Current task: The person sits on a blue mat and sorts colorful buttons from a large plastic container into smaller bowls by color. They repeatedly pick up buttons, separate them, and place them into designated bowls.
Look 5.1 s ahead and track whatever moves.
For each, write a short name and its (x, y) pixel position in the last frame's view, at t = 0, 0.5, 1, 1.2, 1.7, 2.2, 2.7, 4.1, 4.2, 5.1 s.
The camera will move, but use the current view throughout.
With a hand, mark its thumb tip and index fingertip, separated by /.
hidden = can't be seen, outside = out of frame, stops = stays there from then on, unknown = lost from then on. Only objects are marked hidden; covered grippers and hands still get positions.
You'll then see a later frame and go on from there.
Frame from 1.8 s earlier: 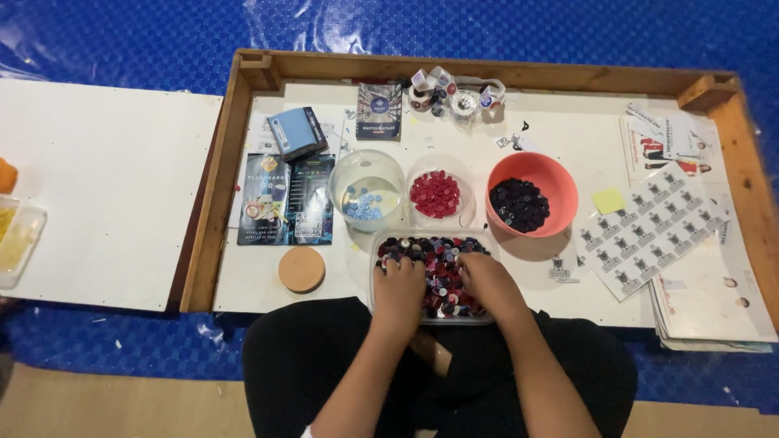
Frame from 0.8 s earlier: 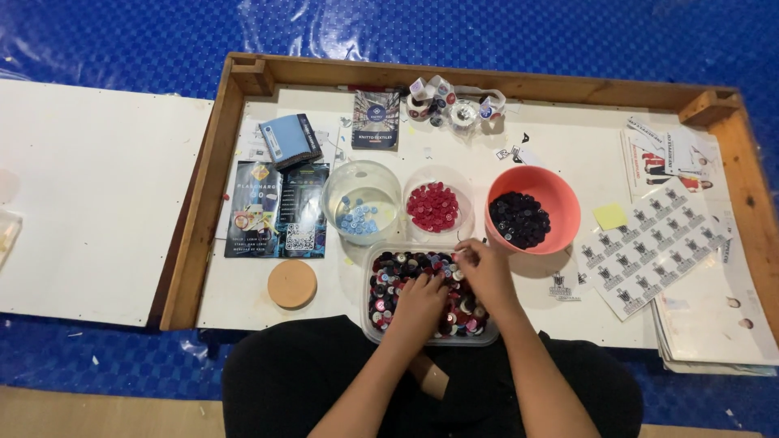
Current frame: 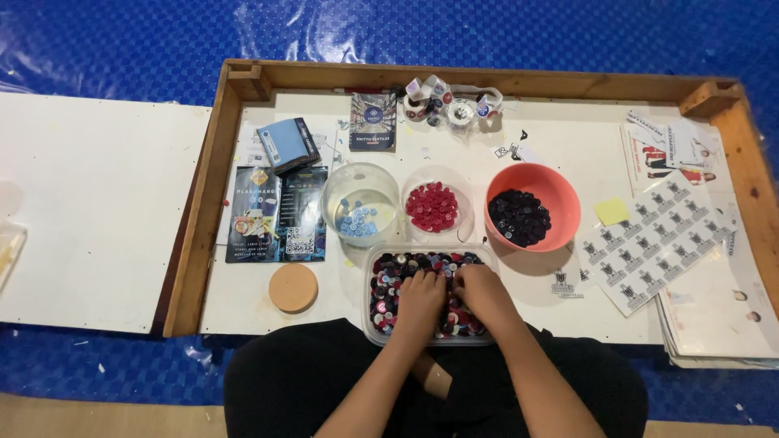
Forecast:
left hand: (437, 284)/(440, 283) (428, 294)/(422, 284) (448, 289)/(446, 277) (453, 290)/(454, 276) (448, 285)/(451, 278) (448, 282)/(449, 275) (444, 280)/(450, 275) (442, 275)/(443, 266) (439, 281)/(440, 274) (431, 261)/(435, 257)
right hand: (454, 289)/(455, 282) (450, 296)/(453, 285) (458, 283)/(458, 274) (457, 280)/(453, 272) (458, 285)/(454, 278) (460, 277)/(457, 269) (457, 267)/(453, 265) (445, 281)/(445, 276) (443, 283)/(442, 276) (450, 277)/(447, 279)

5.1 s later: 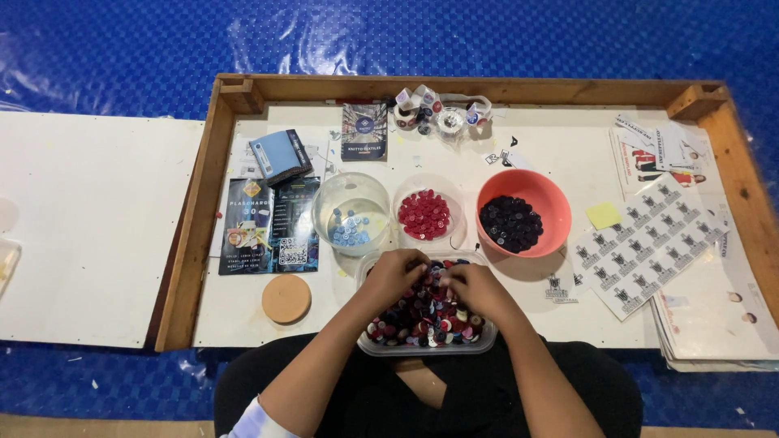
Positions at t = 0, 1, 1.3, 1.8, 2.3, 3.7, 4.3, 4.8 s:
black button: (444, 279) (492, 250) (515, 219) hidden hidden hidden hidden hidden
left hand: (425, 268)/(428, 264) (432, 273)/(436, 261) (434, 292)/(438, 290) (432, 281)/(436, 272) (434, 271)/(434, 265) (402, 305)/(407, 309) (419, 282)/(424, 271) (422, 281)/(418, 275)
right hand: (444, 283)/(441, 285) (480, 257)/(478, 252) (522, 230)/(514, 220) (452, 281)/(448, 271) (440, 270)/(438, 260) (432, 299)/(431, 290) (439, 283)/(431, 281) (435, 273)/(431, 267)

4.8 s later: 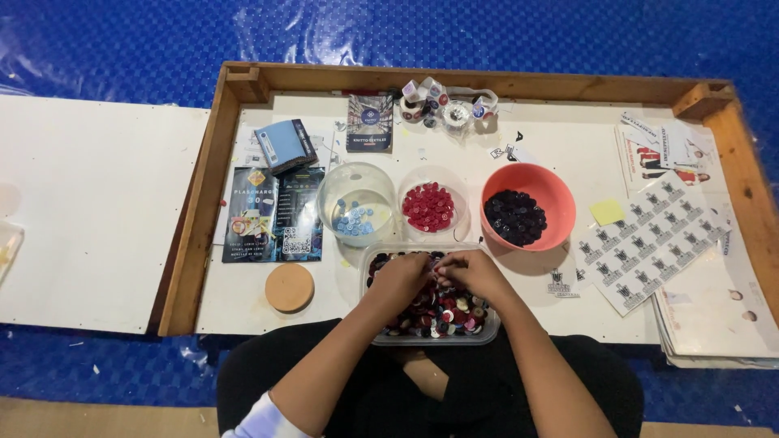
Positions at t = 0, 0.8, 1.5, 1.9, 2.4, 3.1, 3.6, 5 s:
left hand: (426, 277)/(422, 270) (426, 317)/(425, 298) (414, 309)/(422, 297) (417, 304)/(420, 293) (429, 301)/(429, 290) (442, 289)/(435, 283) (447, 287)/(444, 278) (437, 285)/(439, 281)
right hand: (439, 269)/(435, 263) (464, 246)/(458, 242) (439, 308)/(438, 297) (452, 300)/(446, 288) (451, 293)/(439, 284) (449, 279)/(438, 269) (451, 278)/(436, 264) (446, 284)/(440, 275)

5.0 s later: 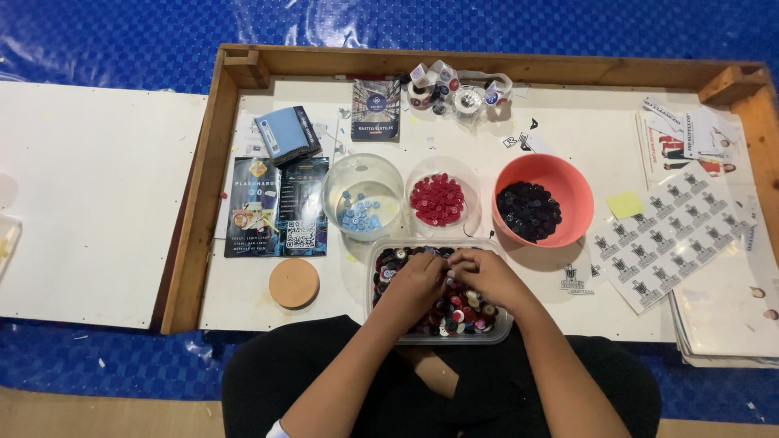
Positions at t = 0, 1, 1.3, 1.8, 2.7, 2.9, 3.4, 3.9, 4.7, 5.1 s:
red button: hidden hidden hidden hidden hidden (446, 268) (448, 238) hidden hidden hidden
red button: hidden hidden hidden hidden hidden hidden hidden hidden (448, 254) (456, 229)
left hand: (441, 275)/(443, 272) (445, 279)/(441, 270) (426, 279)/(422, 271) (414, 288)/(415, 277) (415, 285)/(414, 282) (413, 274)/(413, 267) (411, 275)/(413, 266) (427, 281)/(432, 266) (424, 280)/(424, 269) (422, 281)/(425, 267)
right hand: (450, 275)/(444, 265) (554, 215)/(546, 206) (500, 251)/(500, 247) (455, 277)/(456, 263) (437, 262)/(438, 260) (448, 270)/(447, 267) (450, 239)/(444, 231) (458, 260)/(464, 256) (452, 259)/(448, 253) (456, 234)/(454, 227)

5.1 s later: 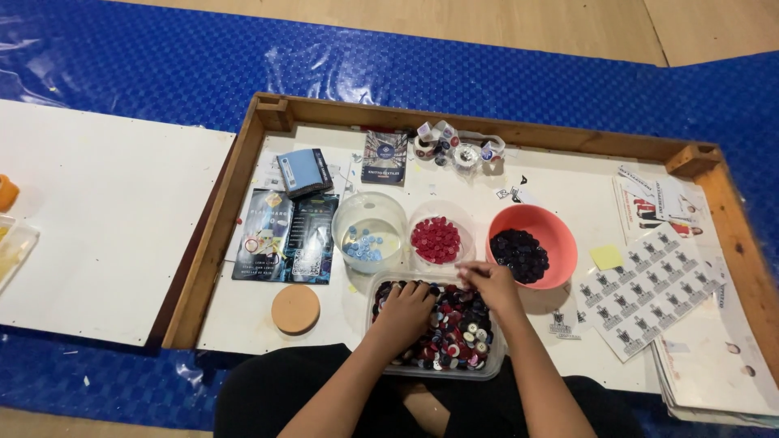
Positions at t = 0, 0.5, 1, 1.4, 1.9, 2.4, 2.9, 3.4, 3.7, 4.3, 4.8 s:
black button: hidden hidden hidden hidden hidden hidden hidden hidden (444, 291) (515, 263) hidden
left hand: (425, 315)/(428, 303) (420, 311)/(423, 299) (418, 315)/(418, 307) (419, 316)/(420, 306) (424, 315)/(422, 306) (414, 307)/(413, 298) (411, 304)/(411, 295) stops
right hand: (458, 272)/(457, 266) (458, 281)/(453, 273) (447, 309)/(446, 305) (462, 283)/(449, 283) (465, 251)/(452, 245) (449, 293)/(446, 287) (449, 320)/(452, 319) (424, 310)/(425, 303) (443, 293)/(441, 289) (512, 268)/(510, 263) (546, 256)/(537, 247)

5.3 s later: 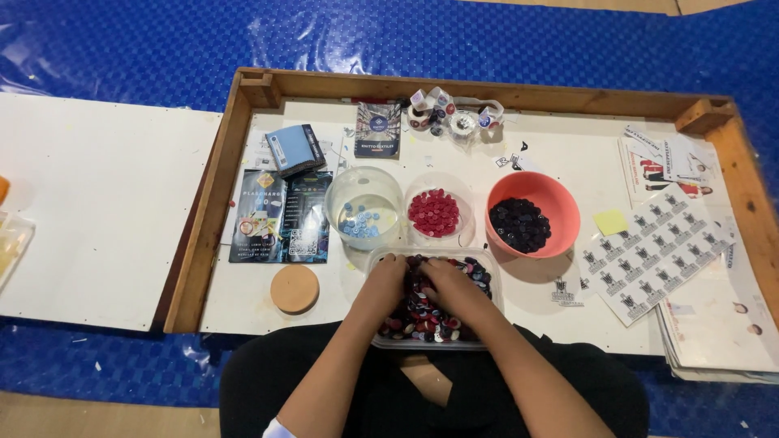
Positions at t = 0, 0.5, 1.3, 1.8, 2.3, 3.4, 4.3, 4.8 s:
left hand: (397, 279)/(401, 276) (396, 286)/(397, 273) (399, 285)/(400, 283) (406, 285)/(408, 274) (432, 272)/(431, 261) (413, 284)/(414, 280) (407, 276)/(404, 272) (401, 276)/(396, 271)
right hand: (425, 291)/(419, 270) (440, 286)/(446, 280) (433, 286)/(440, 282) (460, 263)/(460, 253) (439, 269)/(438, 253) (456, 286)/(457, 283) (438, 277)/(444, 272) (433, 300)/(442, 300)

